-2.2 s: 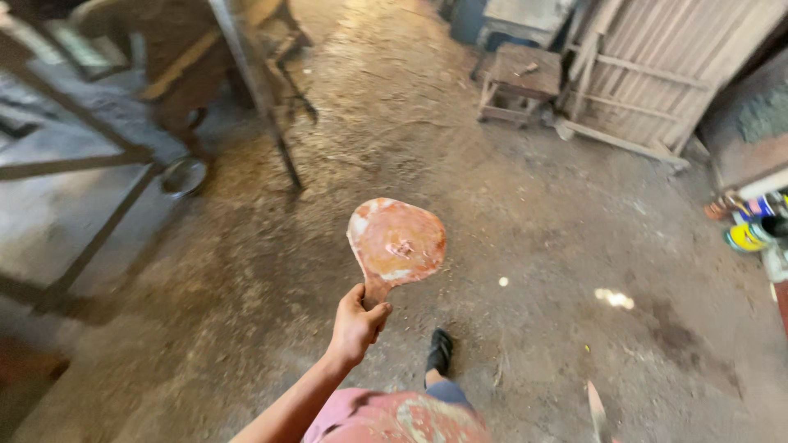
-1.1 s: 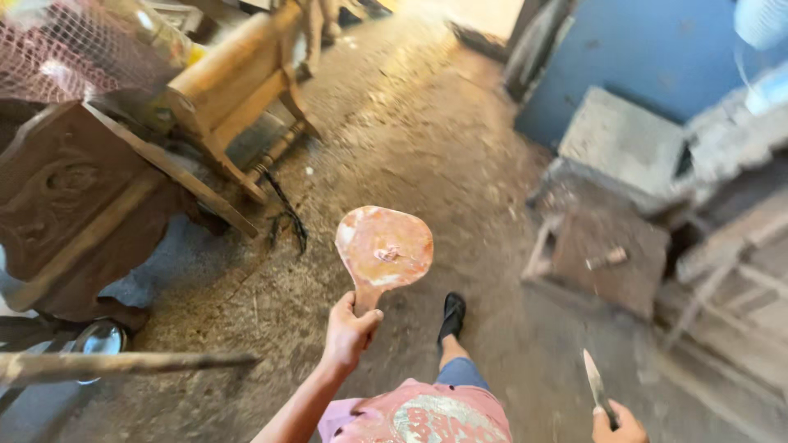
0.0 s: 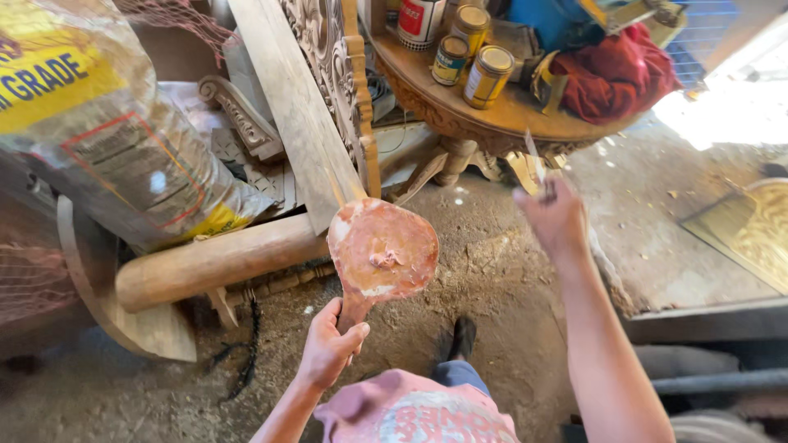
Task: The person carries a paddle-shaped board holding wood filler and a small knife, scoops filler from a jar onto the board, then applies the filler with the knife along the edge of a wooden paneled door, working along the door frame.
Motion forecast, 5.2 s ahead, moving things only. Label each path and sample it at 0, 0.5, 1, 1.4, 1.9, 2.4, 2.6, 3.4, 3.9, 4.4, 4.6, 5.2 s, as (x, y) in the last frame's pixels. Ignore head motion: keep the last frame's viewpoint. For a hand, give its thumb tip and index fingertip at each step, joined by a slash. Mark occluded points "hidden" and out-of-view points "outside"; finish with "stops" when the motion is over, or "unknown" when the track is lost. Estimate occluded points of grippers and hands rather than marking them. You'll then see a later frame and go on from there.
paddle-shaped filler board: (382, 252) (462, 175) (510, 121) (503, 126) (527, 108) stops
small knife: (538, 166) (474, 62) outside (530, 13) (577, 81) (576, 89) (576, 84) hidden hidden hidden (507, 51) (537, 59)
tall yellow tin can: (488, 76) (491, 82) (529, 24) (549, 17) outside stops
round lid of small green tin: (454, 46) (454, 46) (454, 46) (454, 46) (472, 58) (471, 53) (471, 50) (470, 40) (471, 40) (475, 43) stops
left hand: (366, 326)/(362, 313) (468, 240)/(458, 231) (508, 177)/(499, 175) (503, 173)/(490, 173) (489, 83)/(463, 52) (475, 76)/(460, 46) (480, 72)/(463, 45) (480, 36)/(456, 46) (482, 33)/(457, 35) (486, 36)/(461, 38) (487, 39)/(463, 41) (481, 46)/(456, 42)
right hand: (519, 197)/(541, 187) (474, 101)/(489, 56) (508, 32)/outside (524, 38)/outside (583, 83)/(574, 78) (590, 93)/(577, 88) (590, 88)/(578, 83) (518, 43)/(513, 42) (520, 34)/(515, 37) (512, 37)/(512, 41) (528, 40)/(521, 45) (557, 52)/(551, 53)

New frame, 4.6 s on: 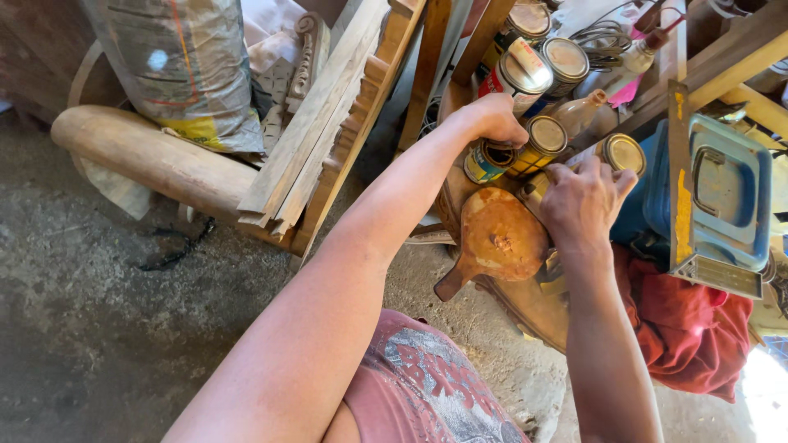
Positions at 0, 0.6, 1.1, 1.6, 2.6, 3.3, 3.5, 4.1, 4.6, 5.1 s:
paddle-shaped filler board: (501, 237) (501, 237) (501, 237) (501, 237) (395, 245) outside outside outside outside outside
small knife: (532, 172) (546, 202) (527, 262) (521, 265) (421, 268) outside outside outside outside outside
left hand: (522, 147)/(505, 132) (518, 150)/(502, 129) (503, 165)/(507, 127) (504, 160)/(505, 125) (364, 318)/(366, 316) outside outside outside outside outside
right hand: (558, 178)/(551, 177) (569, 210)/(565, 207) (544, 290)/(542, 271) (533, 294)/(530, 274) (438, 297)/(434, 278) (0, 402)/outside outside outside outside outside

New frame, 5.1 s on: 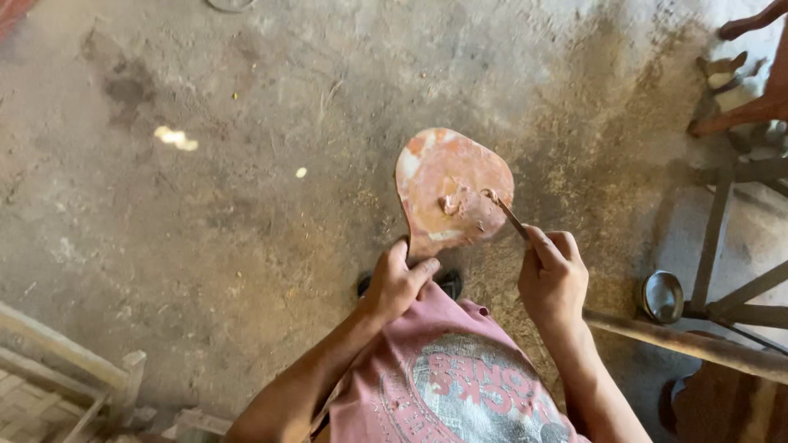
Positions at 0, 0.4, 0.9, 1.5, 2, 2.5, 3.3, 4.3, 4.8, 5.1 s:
paddle-shaped filler board: (452, 191) (470, 183) (441, 179) (428, 171) (425, 168) (418, 158) (433, 170) (444, 164) stops
small knife: (512, 218) (499, 206) (486, 220) (455, 216) (490, 191) (441, 202) (483, 193) (470, 203) (471, 210) (457, 213)
left hand: (434, 256)/(433, 246) (441, 255)/(438, 247) (419, 249)/(418, 239) (414, 243)/(415, 236) (410, 240)/(410, 228) (411, 232)/(406, 225) (416, 240)/(411, 231) (420, 234)/(418, 222) (425, 234)/(423, 227) (427, 235)/(425, 222)
right hand: (530, 246)/(525, 230) (526, 234)/(515, 215) (509, 234)/(489, 220) (486, 235)/(479, 217) (503, 219)/(495, 202) (476, 220)/(464, 200) (484, 210)/(475, 199) (494, 216)/(483, 203) (491, 227)/(480, 213) (482, 226)/(472, 209)

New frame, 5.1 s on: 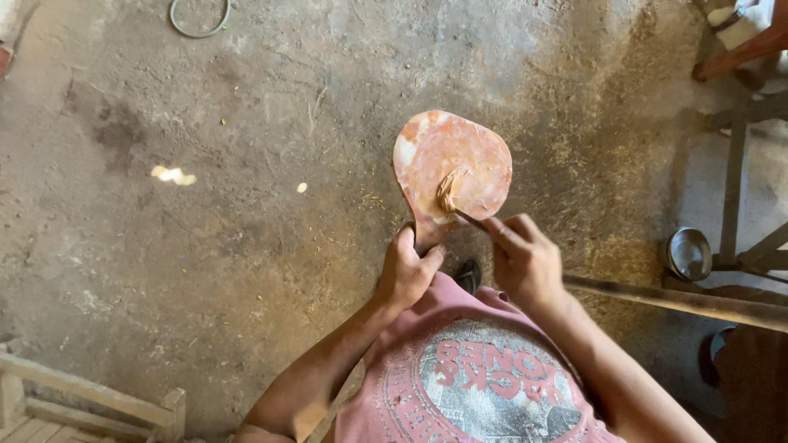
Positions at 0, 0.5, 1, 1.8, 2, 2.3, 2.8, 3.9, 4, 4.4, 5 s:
paddle-shaped filler board: (451, 170) (456, 173) (468, 174) (456, 199) (461, 202) (459, 196) (456, 194) (461, 178) (458, 174) (448, 177) (444, 181)
small knife: (470, 220) (492, 206) (501, 193) (473, 215) (485, 226) (482, 231) (474, 222) (490, 206) (477, 200) (489, 193) (480, 197)
left hand: (442, 247)/(438, 233) (442, 252)/(438, 233) (448, 254)/(441, 239) (440, 267)/(435, 252) (440, 269)/(439, 256) (441, 263)/(438, 257) (444, 260)/(439, 252) (446, 251)/(441, 237) (446, 251)/(441, 235) (441, 247)/(437, 244) (432, 252)/(427, 242)
right hand: (498, 230)/(485, 215) (519, 217)/(500, 207) (523, 213)/(509, 197) (503, 230)/(489, 223) (515, 241)/(501, 231) (509, 248)/(501, 237) (505, 246)/(486, 227) (513, 227)/(503, 209) (505, 226)/(489, 206) (508, 210)/(506, 179) (518, 221)/(490, 199)

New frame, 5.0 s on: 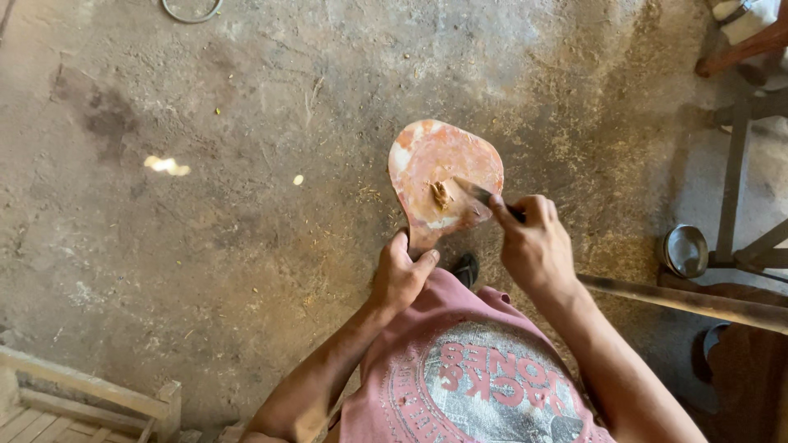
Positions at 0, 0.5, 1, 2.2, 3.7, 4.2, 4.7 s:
paddle-shaped filler board: (445, 178) (473, 166) (495, 67) outside outside outside outside
small knife: (481, 196) (551, 192) (613, 106) outside outside outside outside
left hand: (432, 251)/(427, 240) (454, 227)/(450, 228) (490, 114)/(483, 123) outside outside outside outside
right hand: (520, 221)/(492, 198) (579, 226)/(571, 205) (635, 135)/(634, 121) outside outside outside outside

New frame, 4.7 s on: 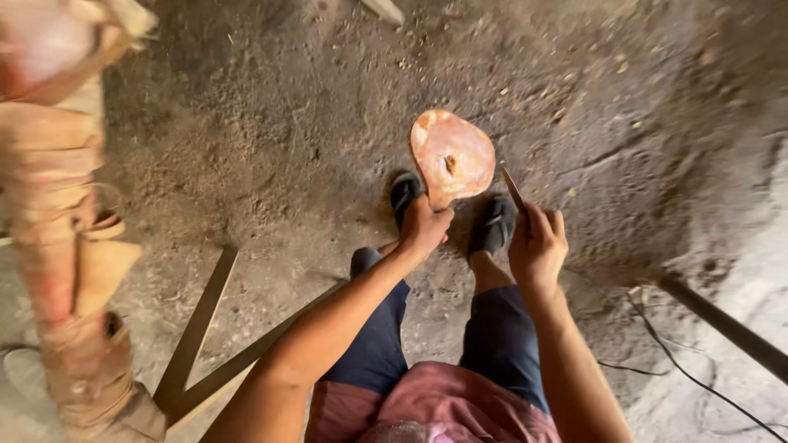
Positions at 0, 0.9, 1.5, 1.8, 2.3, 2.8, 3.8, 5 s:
paddle-shaped filler board: (452, 156) (408, 24) outside outside outside outside outside (341, 206)
small knife: (513, 191) (517, 58) outside outside outside outside outside (499, 171)
left hand: (457, 205)/(449, 203) (427, 100)/(419, 95) (467, 57)/(457, 54) (481, 6)/(471, 6) (524, 18)/(517, 20) outside/(561, 4) outside (376, 246)/(368, 236)
right hand: (523, 209)/(526, 199) (531, 76)/(531, 65) (587, 22)/(592, 8) (596, 3)/outside outside outside outside unknown

